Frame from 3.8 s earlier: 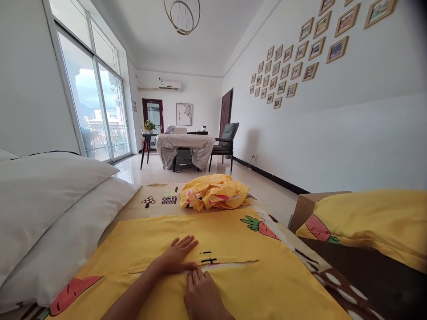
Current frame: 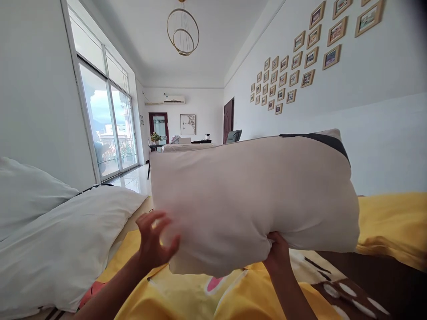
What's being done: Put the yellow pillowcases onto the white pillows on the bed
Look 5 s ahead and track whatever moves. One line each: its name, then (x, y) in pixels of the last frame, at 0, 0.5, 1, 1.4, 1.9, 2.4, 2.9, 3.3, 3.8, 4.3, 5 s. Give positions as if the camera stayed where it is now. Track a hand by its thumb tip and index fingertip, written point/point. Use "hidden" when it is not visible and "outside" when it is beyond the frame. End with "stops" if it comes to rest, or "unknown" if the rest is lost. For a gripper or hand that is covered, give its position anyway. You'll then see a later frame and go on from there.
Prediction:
yellow carrot-print pillowcase: (200, 293) (200, 293) (200, 293) (200, 293) (200, 293) (200, 293) (200, 293) (200, 293) (200, 293) (200, 293) (128, 281)
white pillow with dark corner: hidden (244, 214) (205, 229) (215, 239) (225, 232) (245, 232) (226, 227) (225, 229) (220, 227) (235, 220) (240, 221)
left hand: (176, 230)/(171, 218) (171, 238)/(174, 225) (178, 247)/(175, 249) (182, 262)/(182, 240) (172, 242)/(176, 226) (172, 244)/(177, 239) (184, 257)/(189, 245) (178, 251)/(184, 260) (190, 267)/(197, 255) unknown

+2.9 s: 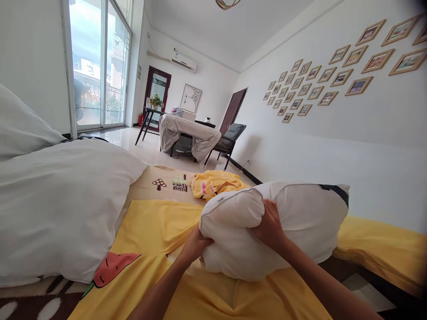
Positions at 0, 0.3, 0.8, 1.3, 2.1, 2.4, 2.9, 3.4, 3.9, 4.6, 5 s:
yellow carrot-print pillowcase: (193, 284) (193, 284) (193, 284) (193, 284) (195, 274) (225, 299) stops
white pillow with dark corner: (280, 227) (272, 227) (267, 224) (283, 221) (273, 219) (281, 215) (350, 208) (294, 257) (293, 253) (290, 250) (280, 244)
left hand: (216, 243)/(216, 230) (208, 235)/(211, 244) (224, 254)/(228, 242) unknown
right hand: (253, 215)/(252, 211) (245, 212)/(244, 207) (235, 218)/(230, 213) (225, 271)/(222, 236) (219, 244)/(217, 235) (253, 213)/(247, 215) (292, 185)/(293, 194) unknown

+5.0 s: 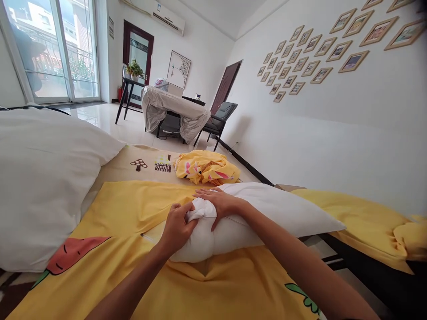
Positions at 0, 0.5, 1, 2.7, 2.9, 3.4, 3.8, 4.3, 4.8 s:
yellow carrot-print pillowcase: (187, 271) (187, 271) (168, 266) (155, 284) (162, 279) (150, 269) (147, 275) (140, 287) outside
white pillow with dark corner: (254, 218) (260, 228) (266, 232) hidden (256, 221) (266, 227) (266, 229) (269, 230) (274, 238)
left hand: (196, 216)/(193, 219) (207, 233)/(199, 220) (155, 226)/(162, 220) (177, 200)/(176, 208) (181, 205)/(181, 209) (197, 292)/(202, 279) unknown
right hand: (211, 229)/(194, 196) (212, 240)/(209, 224) (228, 224)/(230, 221) unknown

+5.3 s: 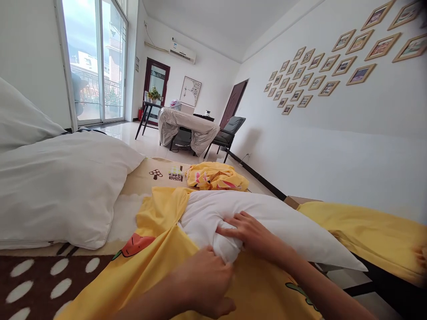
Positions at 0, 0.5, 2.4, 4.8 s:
yellow carrot-print pillowcase: (170, 258) (182, 278) (165, 225) (183, 265)
white pillow with dark corner: (267, 227) hidden (279, 237) (298, 253)
left hand: (231, 301)/(222, 282) (213, 250)/(214, 247) (211, 224)/(214, 233) (131, 266)/(133, 271)

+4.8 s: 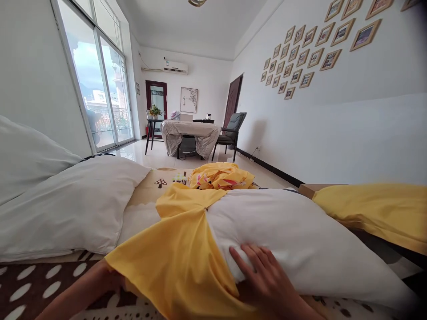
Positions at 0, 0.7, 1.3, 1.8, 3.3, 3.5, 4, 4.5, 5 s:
yellow carrot-print pillowcase: (180, 262) (178, 231) (177, 228) (173, 232) (181, 229) (180, 230) (179, 235) (179, 225) (180, 226)
white pillow with dark corner: (287, 240) (270, 238) (274, 237) (269, 241) (245, 222) (239, 216) (240, 220) (237, 220) (239, 227)
left hand: (132, 263)/(136, 268) (176, 242)/(180, 243) (222, 271)/(219, 273) (159, 253)/(143, 271) (153, 197)/(159, 196) (159, 203)/(162, 199) (161, 205)/(163, 203) stops
right hand: (247, 267)/(231, 249) (208, 243)/(202, 222) (208, 232)/(206, 234) (195, 258)/(190, 244) (169, 194)/(169, 198) (155, 199)/(166, 201) (164, 222)/(166, 227) (165, 198)/(159, 200) (169, 190)/(168, 190)

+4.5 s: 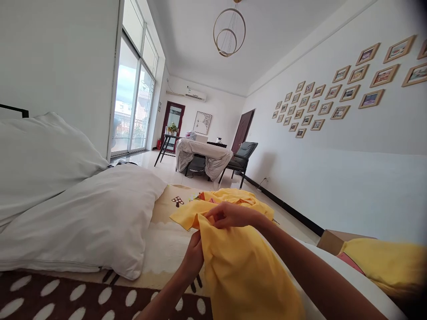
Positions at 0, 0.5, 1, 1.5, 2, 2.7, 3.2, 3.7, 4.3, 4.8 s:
yellow carrot-print pillowcase: (234, 262) (236, 264) (236, 267) (240, 264) (234, 265) (234, 252) (235, 266) (236, 270) (229, 270) (224, 272)
white pillow with dark corner: (314, 271) (321, 281) (320, 273) (328, 280) (322, 276) (309, 276) (316, 276) (312, 271) (314, 275) (314, 275)
left hand: (210, 236)/(210, 233) (216, 239)/(216, 236) (209, 231)/(210, 228) (210, 232)/(206, 247) (208, 228)/(210, 232) (191, 218)/(186, 225) (204, 229)/(199, 229) unknown
right hand: (215, 227)/(205, 227) (218, 219)/(215, 218) (212, 231)/(218, 238) (221, 208)/(226, 215) (216, 214)/(220, 222) (205, 259)/(201, 263) (210, 223)/(206, 225) (211, 232)/(207, 229) (207, 229)/(207, 230) (204, 228)/(206, 235)

